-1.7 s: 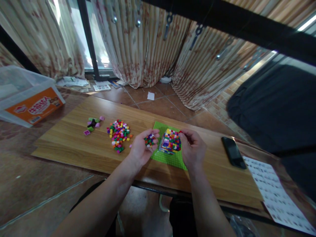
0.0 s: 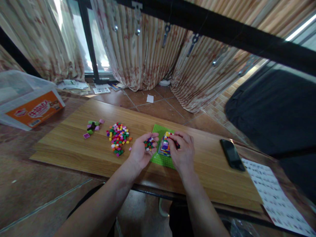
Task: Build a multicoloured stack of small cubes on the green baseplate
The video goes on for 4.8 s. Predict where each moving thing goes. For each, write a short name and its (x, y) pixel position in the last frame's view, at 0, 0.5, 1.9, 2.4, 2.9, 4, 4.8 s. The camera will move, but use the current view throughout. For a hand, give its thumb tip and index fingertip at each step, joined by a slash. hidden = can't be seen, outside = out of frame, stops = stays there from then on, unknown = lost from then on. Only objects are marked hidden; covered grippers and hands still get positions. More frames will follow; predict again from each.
left hand: (153, 136)/(156, 135) (154, 136)/(157, 136) (153, 136)/(157, 136) (153, 136)/(157, 136) (153, 136)/(157, 136) (148, 130)/(155, 129) (147, 131)/(154, 130)
right hand: (170, 139)/(168, 138) (170, 138)/(168, 139) (171, 139)/(170, 138) (173, 135)/(174, 131) (171, 135)/(171, 133) (151, 148)/(150, 145) (174, 138)/(171, 136)

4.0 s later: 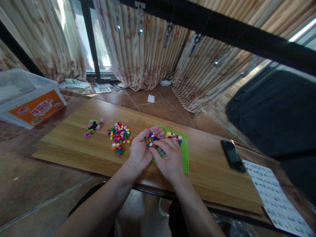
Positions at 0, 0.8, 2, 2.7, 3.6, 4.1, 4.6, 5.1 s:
left hand: (149, 130)/(156, 129) (148, 131)/(155, 130) (153, 134)/(158, 136) (153, 134)/(158, 135) (153, 134)/(157, 135) (148, 129)/(156, 129) (148, 129)/(157, 128) (150, 130)/(159, 129)
right hand: (151, 148)/(151, 145) (175, 138)/(172, 135) (170, 137)/(169, 137) (170, 137)/(167, 138) (169, 136)/(172, 137) (167, 141)/(165, 140) (158, 144)/(155, 141) (155, 145)/(153, 141)

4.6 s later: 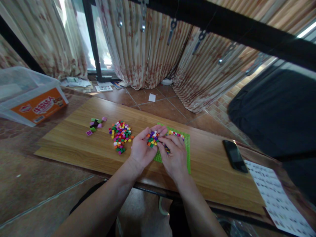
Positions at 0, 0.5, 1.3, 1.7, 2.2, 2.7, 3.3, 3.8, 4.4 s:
small green cube: hidden hidden hidden hidden (164, 138) (167, 138) (170, 135) hidden hidden
left hand: (150, 128)/(159, 127) (151, 129)/(161, 128) (153, 131)/(162, 129) (153, 132)/(159, 135) (166, 135)/(162, 143) (167, 138)/(163, 145) (160, 135)/(159, 140) stops
right hand: (159, 143)/(157, 141) (156, 144)/(155, 141) (157, 143)/(155, 142) (166, 141)/(163, 138) (167, 140)/(165, 138) (170, 139)/(167, 140) (171, 137)/(169, 135) (171, 135)/(169, 136) (172, 138)/(168, 137)

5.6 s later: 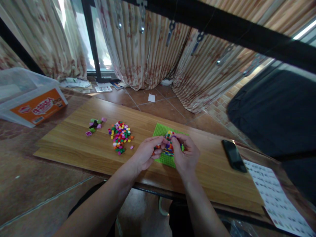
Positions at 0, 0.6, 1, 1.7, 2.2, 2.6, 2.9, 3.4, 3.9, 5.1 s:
handful of small multicoloured cubes: (157, 147) (155, 146) (155, 146) (155, 146) (155, 146) hidden hidden hidden hidden (154, 140)
small purple cube: (172, 136) (168, 138) (166, 140) hidden hidden hidden hidden (182, 141) hidden hidden
left hand: (166, 140)/(166, 144) (163, 139)/(163, 143) (163, 139)/(163, 143) (163, 140)/(162, 144) (162, 140)/(162, 144) (162, 139)/(163, 143) (161, 140)/(162, 143) (161, 140)/(163, 143) (161, 139)/(162, 142) (151, 130)/(162, 130)
right hand: (174, 139)/(173, 137) (171, 140)/(169, 138) (169, 141)/(167, 139) (167, 141)/(164, 140) (168, 141)/(165, 138) (185, 136)/(184, 135) (185, 137)/(184, 137) (183, 142)/(182, 141) (182, 143)/(182, 143) (154, 150)/(152, 150)

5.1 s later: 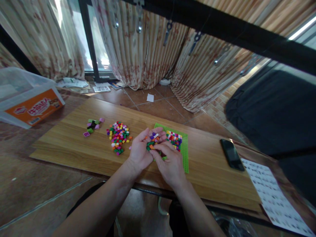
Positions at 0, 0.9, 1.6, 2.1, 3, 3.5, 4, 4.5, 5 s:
right hand: (153, 150)/(150, 150) (183, 139)/(181, 137) (181, 141)/(180, 138) (183, 140)/(179, 138) (177, 142)/(174, 142) (177, 141)/(174, 141) (181, 140)/(178, 139) stops

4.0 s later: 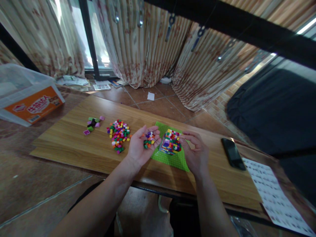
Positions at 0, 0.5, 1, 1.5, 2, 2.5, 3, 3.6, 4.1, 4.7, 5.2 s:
right hand: (182, 138)/(179, 138) (183, 138)/(181, 138) (181, 138)/(180, 139) (179, 138)/(178, 139) (178, 138)/(177, 139) (190, 136)/(189, 135) (179, 140)/(178, 140) (181, 140)/(180, 141) (180, 140)/(180, 141) (185, 137)/(185, 137) (180, 136)/(181, 134)

